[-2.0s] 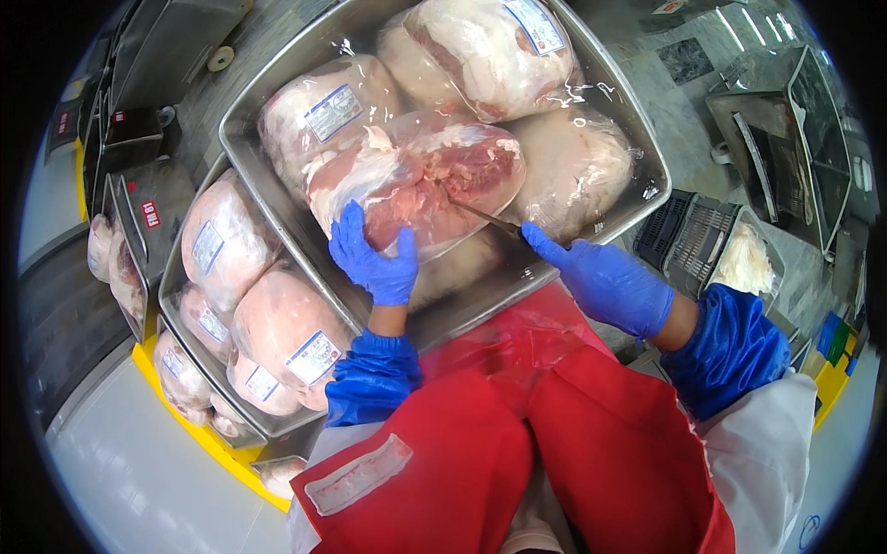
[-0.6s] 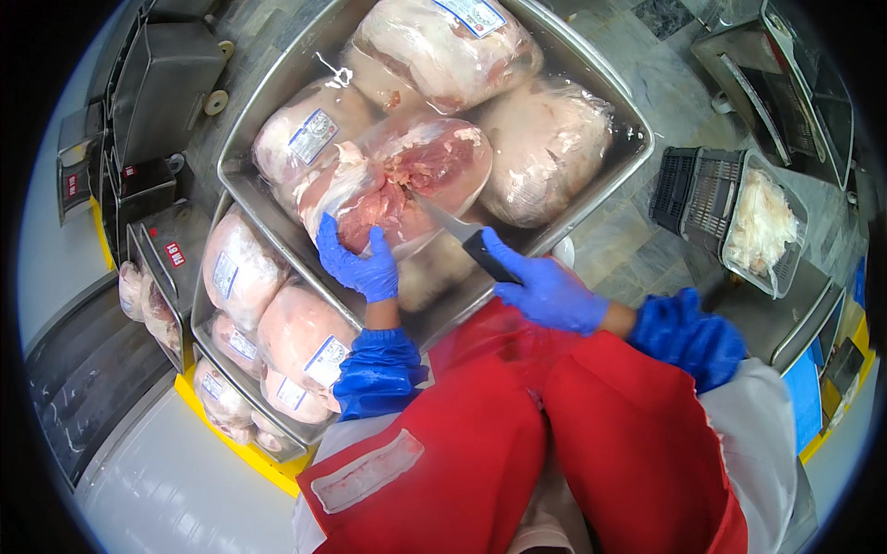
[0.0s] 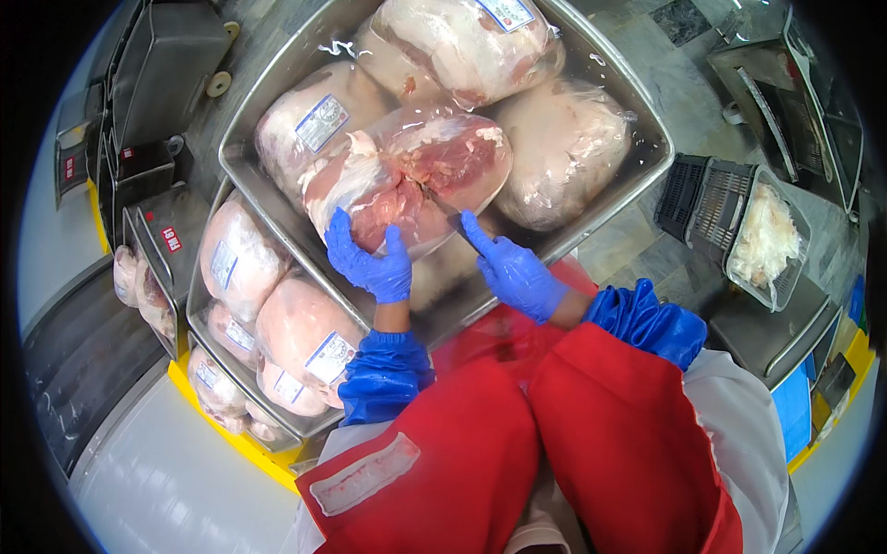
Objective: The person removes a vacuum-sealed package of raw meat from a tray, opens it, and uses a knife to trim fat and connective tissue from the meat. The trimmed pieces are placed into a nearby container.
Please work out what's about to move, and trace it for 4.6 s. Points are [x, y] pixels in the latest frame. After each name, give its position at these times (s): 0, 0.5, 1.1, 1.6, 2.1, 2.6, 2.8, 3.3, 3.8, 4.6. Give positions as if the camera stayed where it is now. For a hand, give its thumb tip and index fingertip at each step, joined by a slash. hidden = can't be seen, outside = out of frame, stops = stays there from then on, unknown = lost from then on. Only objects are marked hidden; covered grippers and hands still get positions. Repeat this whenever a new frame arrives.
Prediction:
black-handled knife: [455, 217] [464, 223] [478, 233] [463, 227] [468, 235] [501, 248] [511, 256] [485, 246] [462, 243] [467, 235]
left hand: [396, 223]/[341, 214] [399, 224]/[344, 215] [400, 230]/[345, 219] [400, 233]/[347, 222] [387, 211]/[371, 182] [409, 216]/[414, 203] [393, 213]/[394, 203] [346, 219]/[345, 212] [350, 219]/[347, 212] [354, 223]/[352, 217]
right hand: [490, 265]/[475, 213] [500, 269]/[484, 220] [522, 289]/[502, 230] [507, 275]/[478, 233] [526, 276]/[487, 236] [555, 282]/[518, 247] [565, 288]/[531, 253] [533, 281]/[501, 244] [494, 292]/[480, 239] [514, 270]/[483, 227]

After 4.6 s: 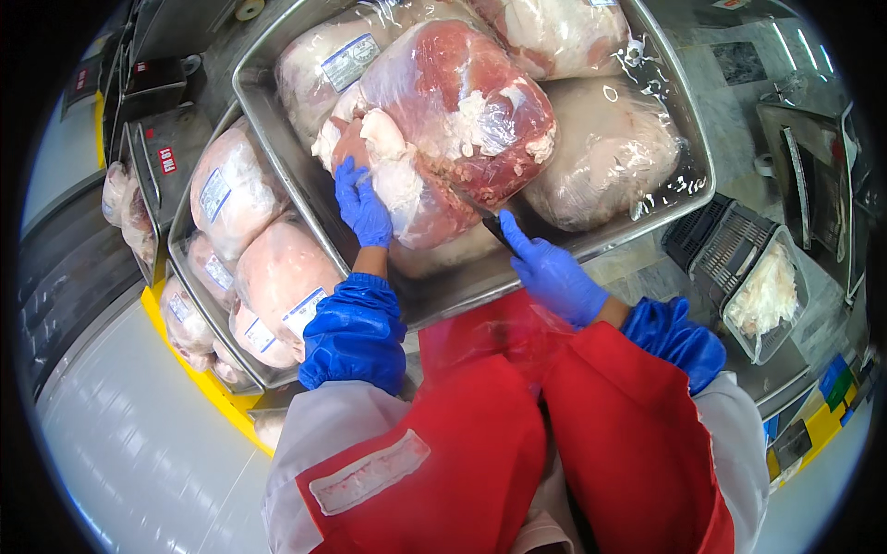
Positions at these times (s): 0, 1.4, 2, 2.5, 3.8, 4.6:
black-handled knife: [486, 216] [475, 199] [440, 237] [497, 230] [478, 215] [467, 212]
left hand: [364, 176]/[362, 169] [363, 172]/[361, 164] [364, 176]/[364, 171] [367, 172]/[368, 167] [387, 140]/[388, 139] [385, 142]/[390, 141]
right hand: [527, 264]/[507, 213] [505, 260]/[497, 191] [447, 283]/[455, 233] [533, 298]/[526, 228] [497, 275]/[503, 219] [482, 272]/[491, 217]

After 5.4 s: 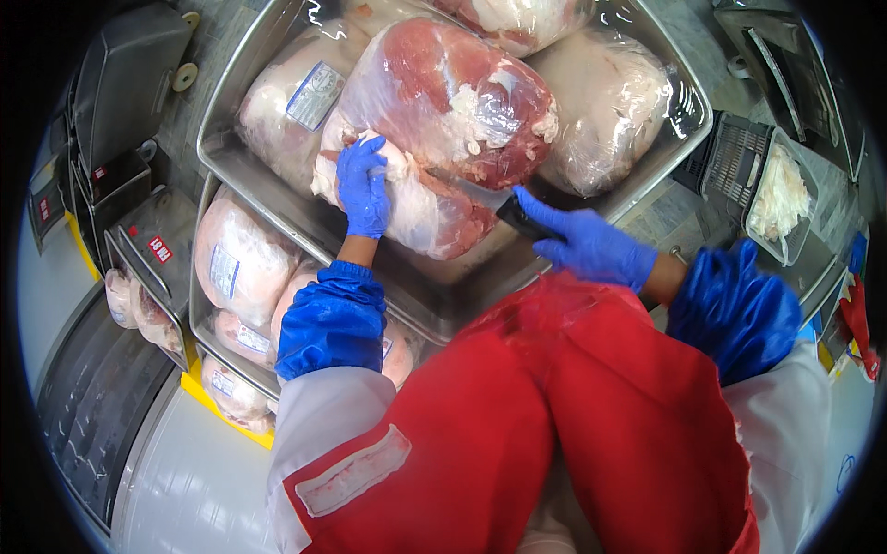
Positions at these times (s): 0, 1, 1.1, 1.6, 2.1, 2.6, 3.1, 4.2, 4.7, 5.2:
black-handled knife: [502, 204] [468, 239] [463, 245] [530, 204] [460, 243] [460, 238] [494, 217] [517, 211] [500, 219] [493, 224]
left hand: [378, 164]/[380, 161] [377, 166]/[378, 163] [377, 168]/[377, 164] [375, 162]/[377, 158] [378, 164]/[376, 157] [399, 153]/[398, 142] [406, 147]/[398, 142] [378, 155]/[380, 151] [353, 163]/[354, 154] [350, 160]/[351, 152]
right hand: [543, 248]/[518, 188] [483, 295]/[490, 235] [475, 297]/[484, 240] [574, 260]/[559, 228] [463, 290]/[469, 276] [471, 284]/[477, 269] [520, 271]/[513, 260] [548, 259]/[545, 249] [527, 269]/[537, 255] [514, 256]/[524, 243]

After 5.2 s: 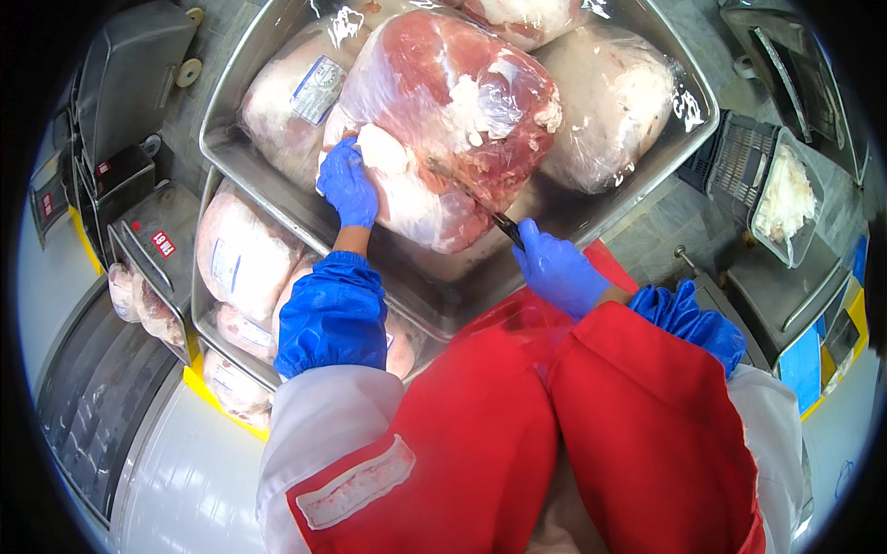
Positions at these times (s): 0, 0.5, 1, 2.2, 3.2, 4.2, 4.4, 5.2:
black-handled knife: [499, 219] [508, 202] [506, 209] [475, 223] [482, 189] [510, 222] [523, 227] [503, 228]
right hand: [520, 251]/[530, 239] [535, 239]/[544, 221] [530, 238]/[542, 225] [488, 259]/[500, 244] [497, 217]/[511, 204] [524, 260]/[540, 248] [540, 276]/[552, 270] [516, 263]/[528, 250]

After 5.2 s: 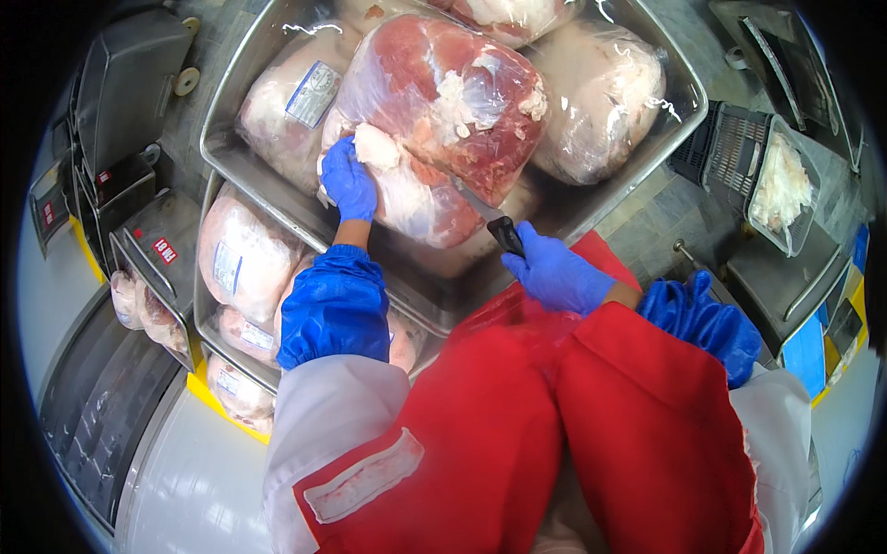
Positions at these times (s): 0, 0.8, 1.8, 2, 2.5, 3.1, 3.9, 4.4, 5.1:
black-handled knife: [495, 219] [481, 181] [509, 204] [513, 204] [524, 220] [507, 229] [503, 226] [523, 198] [506, 221]
right hand: [509, 253]/[520, 241] [536, 225]/[501, 173] [554, 257]/[527, 194] [559, 253]/[531, 196] [573, 279]/[546, 218] [540, 282]/[531, 233] [539, 276]/[524, 228] [579, 247]/[547, 190] [545, 266]/[529, 218]

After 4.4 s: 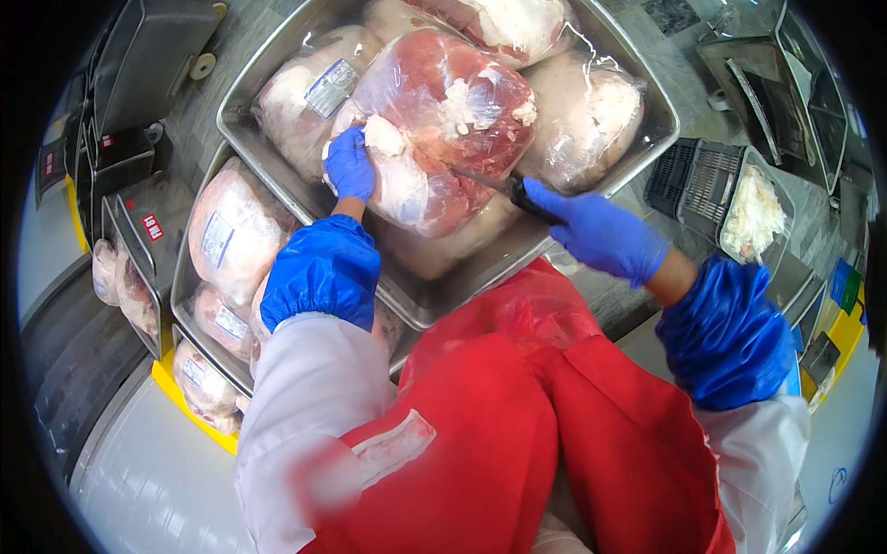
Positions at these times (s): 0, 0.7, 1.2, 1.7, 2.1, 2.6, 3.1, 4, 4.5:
black-handled knife: [510, 188] [492, 218] [492, 212] [487, 196] [480, 180] [476, 190] [482, 213] [493, 210] [478, 221]
left hand: [359, 137]/[361, 127] [359, 135]/[360, 126] [361, 136]/[363, 125] [357, 134]/[359, 124] [359, 140]/[362, 132] [359, 134]/[362, 128] [360, 135]/[362, 126] [358, 133]/[362, 125] [410, 155]/[426, 143]
right hand: [558, 235]/[531, 183] [525, 263]/[513, 216] [524, 260]/[516, 210] [525, 240]/[504, 193] [529, 219]/[493, 179] [520, 226]/[488, 191] [507, 261]/[505, 211] [513, 259]/[514, 208] [490, 264]/[495, 222]

